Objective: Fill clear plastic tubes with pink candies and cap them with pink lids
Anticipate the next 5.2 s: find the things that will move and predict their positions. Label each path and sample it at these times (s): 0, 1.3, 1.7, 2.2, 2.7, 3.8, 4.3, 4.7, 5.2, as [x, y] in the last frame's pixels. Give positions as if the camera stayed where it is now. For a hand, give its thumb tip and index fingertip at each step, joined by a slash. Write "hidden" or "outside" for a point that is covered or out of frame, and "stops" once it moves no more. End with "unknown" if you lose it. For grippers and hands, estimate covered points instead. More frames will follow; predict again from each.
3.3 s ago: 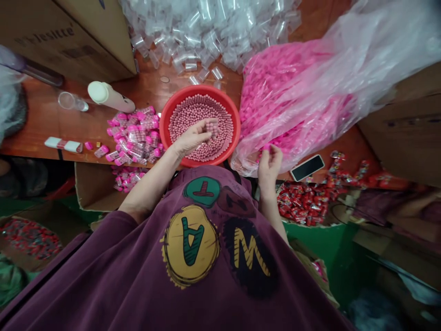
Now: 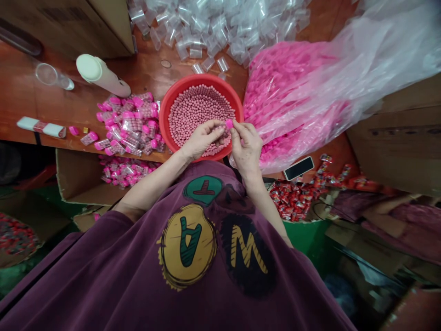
clear plastic tube: [223, 131] [223, 150] [223, 146] hidden hidden hidden hidden hidden hidden
pink lid: [229, 124] [233, 152] [233, 145] [229, 153] [208, 146] hidden hidden hidden hidden
clear plastic tube: hidden hidden hidden hidden hidden [212, 129] [192, 131] [200, 123] [206, 133]
left hand: [231, 126]/[226, 127] [235, 154]/[232, 153] [233, 148]/[232, 147] [227, 154]/[229, 156] [206, 147]/[208, 148] [189, 135]/[192, 131] [182, 134]/[182, 128] [197, 121]/[201, 120] [204, 132]/[209, 133]
right hand: [232, 129]/[227, 120] [234, 126]/[211, 125] [245, 118]/[214, 122] [225, 129]/[209, 140] [208, 127]/[195, 138] [216, 131]/[212, 127] [193, 137]/[191, 129] [207, 128]/[204, 120] [208, 140]/[204, 129]

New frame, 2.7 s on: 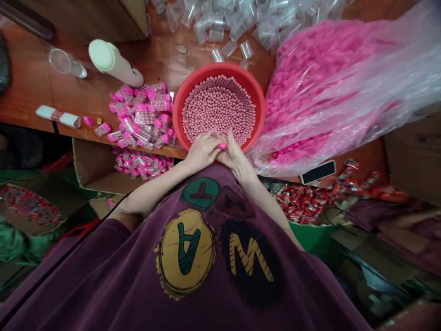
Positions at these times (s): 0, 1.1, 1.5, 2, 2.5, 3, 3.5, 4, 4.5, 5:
clear plastic tube: hidden [227, 125] [206, 126] [215, 120] [221, 133] [221, 141] [222, 138] [235, 150] [248, 152] [248, 139]
pink lid: hidden hidden hidden hidden hidden hidden hidden hidden [282, 156] [257, 137]
left hand: [221, 147]/[222, 148] [202, 131]/[206, 126] [195, 131]/[196, 123] [213, 118]/[217, 117] [220, 131]/[225, 132] [221, 137]/[222, 142] [224, 128]/[225, 133] [242, 143]/[237, 146] [261, 145]/[253, 145] [256, 143]/[254, 135]
right hand: [224, 125]/[209, 136] [231, 127]/[227, 123] [206, 133]/[204, 124] [223, 126]/[219, 116] [223, 140]/[219, 127] [219, 149]/[222, 140] [227, 141]/[229, 133] [271, 145]/[271, 149] [277, 152]/[278, 149] [264, 143]/[255, 129]

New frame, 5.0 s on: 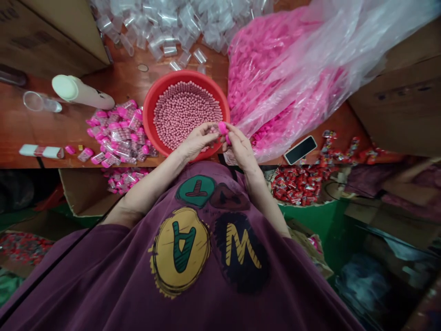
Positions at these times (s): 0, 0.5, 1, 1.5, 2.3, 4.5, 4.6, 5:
clear plastic tube: [215, 131] [210, 129] [208, 132] [206, 135] [208, 140] hidden hidden hidden
pink lid: [223, 128] [216, 124] [211, 129] [212, 130] [217, 139] hidden hidden hidden
bunch of clear plastic tubes: hidden hidden hidden hidden hidden outside outside [200, 96]
right hand: [228, 131]/[221, 121] [216, 129]/[213, 117] [213, 134]/[208, 120] unknown

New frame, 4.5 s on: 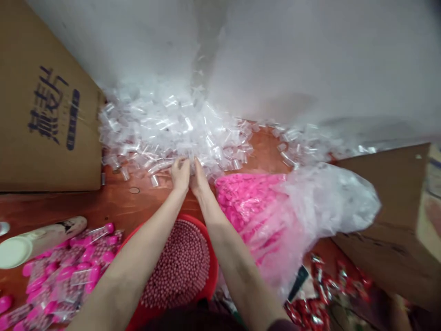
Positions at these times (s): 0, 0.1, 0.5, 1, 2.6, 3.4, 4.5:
bunch of clear plastic tubes: [190, 165] [197, 176] [175, 263] [155, 289] outside stops
right hand: [194, 156]/[189, 159] [197, 166]/[192, 167] [178, 260]/[176, 247] [167, 285]/[165, 273] [173, 262]/[174, 263] [173, 289]/[167, 283] [163, 303]/[161, 282]

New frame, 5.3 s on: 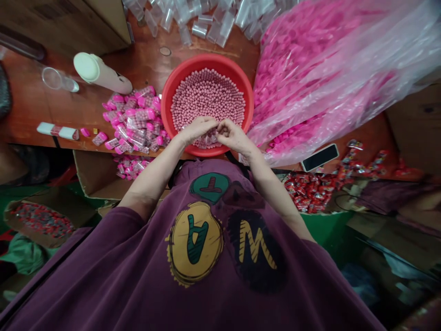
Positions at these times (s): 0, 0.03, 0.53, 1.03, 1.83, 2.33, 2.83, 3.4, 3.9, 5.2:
clear plastic tube: [214, 131] [214, 131] [203, 123] [230, 140] [245, 134] [235, 133] [231, 147] [223, 154] hidden hidden
pink lid: hidden hidden hidden [273, 143] [253, 127] [241, 126] [241, 150] [233, 153] [224, 159] hidden
left hand: [216, 124]/[214, 129] [216, 123]/[214, 128] [205, 116]/[207, 121] [239, 137]/[234, 138] [257, 134]/[253, 132] [248, 125]/[242, 131] [240, 150]/[238, 151] [230, 159]/[229, 156] [228, 165]/[224, 157] [190, 126]/[193, 118]
right hand: [214, 136]/[218, 131] [214, 135]/[219, 130] [223, 125]/[224, 123] [267, 136]/[269, 140] [258, 127]/[250, 125] [244, 134]/[235, 132] [251, 106]/[225, 110] [231, 112]/[207, 124] [220, 122]/[206, 133] [210, 120]/[212, 120]

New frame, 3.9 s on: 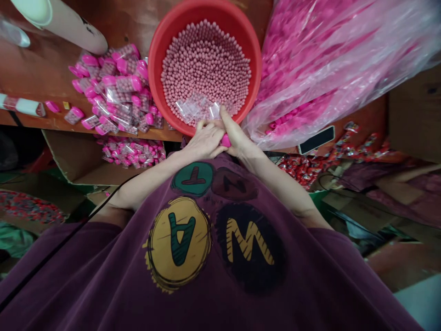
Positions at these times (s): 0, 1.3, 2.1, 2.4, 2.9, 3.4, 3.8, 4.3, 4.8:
clear plastic tube: hidden hidden hidden hidden [235, 96] [235, 104] [225, 101] [229, 99] [232, 103]
pink lid: hidden hidden hidden hidden [277, 123] [267, 91] [241, 90] [245, 98] [259, 92]
left hand: [228, 147]/[224, 139] [185, 100]/[189, 90] [220, 69]/[220, 72] [229, 91]/[232, 85] [238, 96]/[246, 80] [242, 94]/[246, 95] [233, 94]/[232, 99] [233, 92]/[238, 93] [235, 94]/[239, 94]
right hand: [224, 95]/[205, 109] [210, 94]/[211, 93] [247, 122]/[244, 124] [273, 124]/[272, 121] [271, 121]/[272, 118] [282, 100]/[277, 93] [248, 98]/[247, 83] [237, 102]/[244, 88] [251, 95]/[256, 90]

